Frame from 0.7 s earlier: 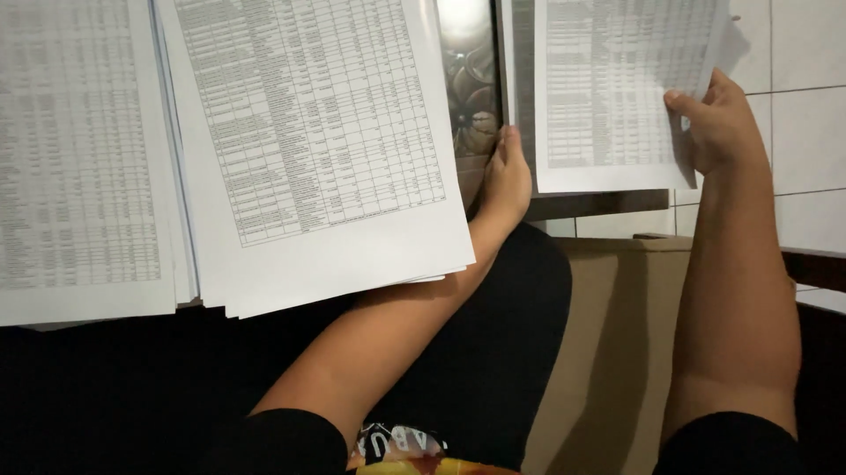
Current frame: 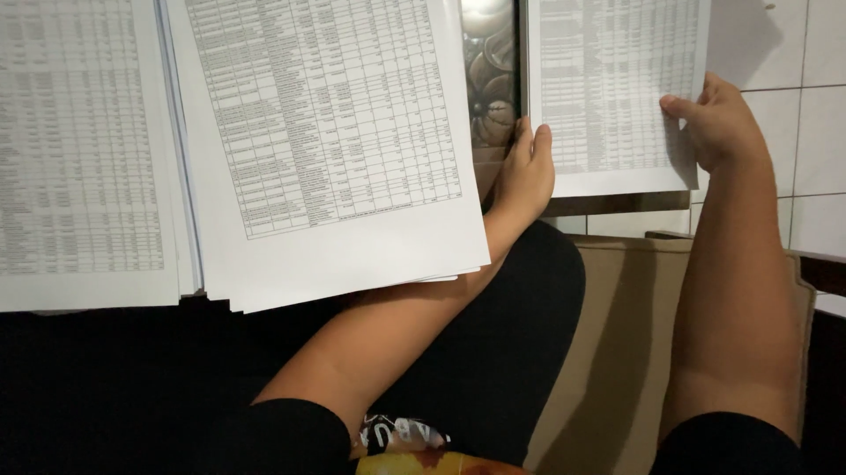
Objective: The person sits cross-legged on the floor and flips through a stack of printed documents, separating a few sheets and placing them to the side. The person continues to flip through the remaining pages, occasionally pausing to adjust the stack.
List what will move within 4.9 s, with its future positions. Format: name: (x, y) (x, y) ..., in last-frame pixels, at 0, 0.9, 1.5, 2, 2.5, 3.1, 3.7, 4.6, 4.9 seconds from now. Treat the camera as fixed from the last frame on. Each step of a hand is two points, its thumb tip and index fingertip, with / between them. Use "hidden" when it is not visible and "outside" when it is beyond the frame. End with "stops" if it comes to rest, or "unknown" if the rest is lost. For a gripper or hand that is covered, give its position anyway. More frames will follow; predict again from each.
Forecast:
printed paper sheets: (619, 87) (611, 97) (602, 93) stops
left hand: (541, 127)/(526, 115) (538, 131)/(526, 115) (546, 129)/(518, 113) (570, 186)/(541, 149) (308, 258)/(281, 258) (330, 261)/(332, 260) (298, 271)/(285, 251) (346, 360)/(340, 329) outside
right hand: (666, 99)/(670, 88) (658, 102)/(660, 82) (696, 99)/(705, 86) (665, 142)/(694, 101) (525, 253)/(526, 232) (547, 283)/(543, 265) (510, 217)/(519, 208) (557, 280)/(560, 254) (563, 215)/(548, 189)

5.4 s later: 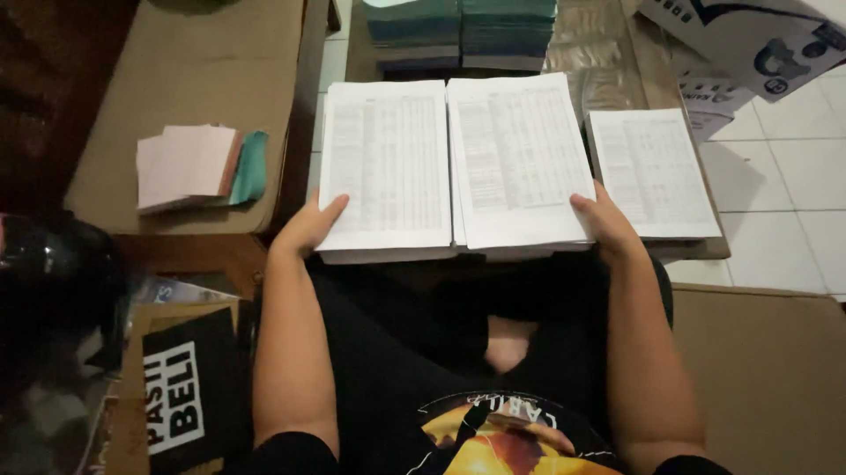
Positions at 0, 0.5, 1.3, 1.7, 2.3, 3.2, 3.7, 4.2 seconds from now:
printed table sheet: (520, 161) (520, 161) (521, 155) (522, 156) (520, 156) (473, 130) (391, 146) (514, 127)
printed table sheet: (385, 165) (385, 165) (385, 165) (385, 165) (385, 165) (385, 165) (370, 189) (506, 136)
left hand: (356, 191)/(331, 190) (339, 187)/(287, 170) (517, 250)/(507, 209) (517, 251)/(508, 210) (521, 258)/(505, 211) (368, 255)/(365, 235) (345, 252)/(345, 255) (471, 214)/(470, 208)
right hand: (567, 193)/(582, 177) (584, 203)/(611, 180) (550, 236)/(546, 219) (539, 245)/(542, 228) (532, 231)/(543, 226) (461, 202)/(453, 180) (380, 240)/(368, 226) (569, 132)/(570, 133)

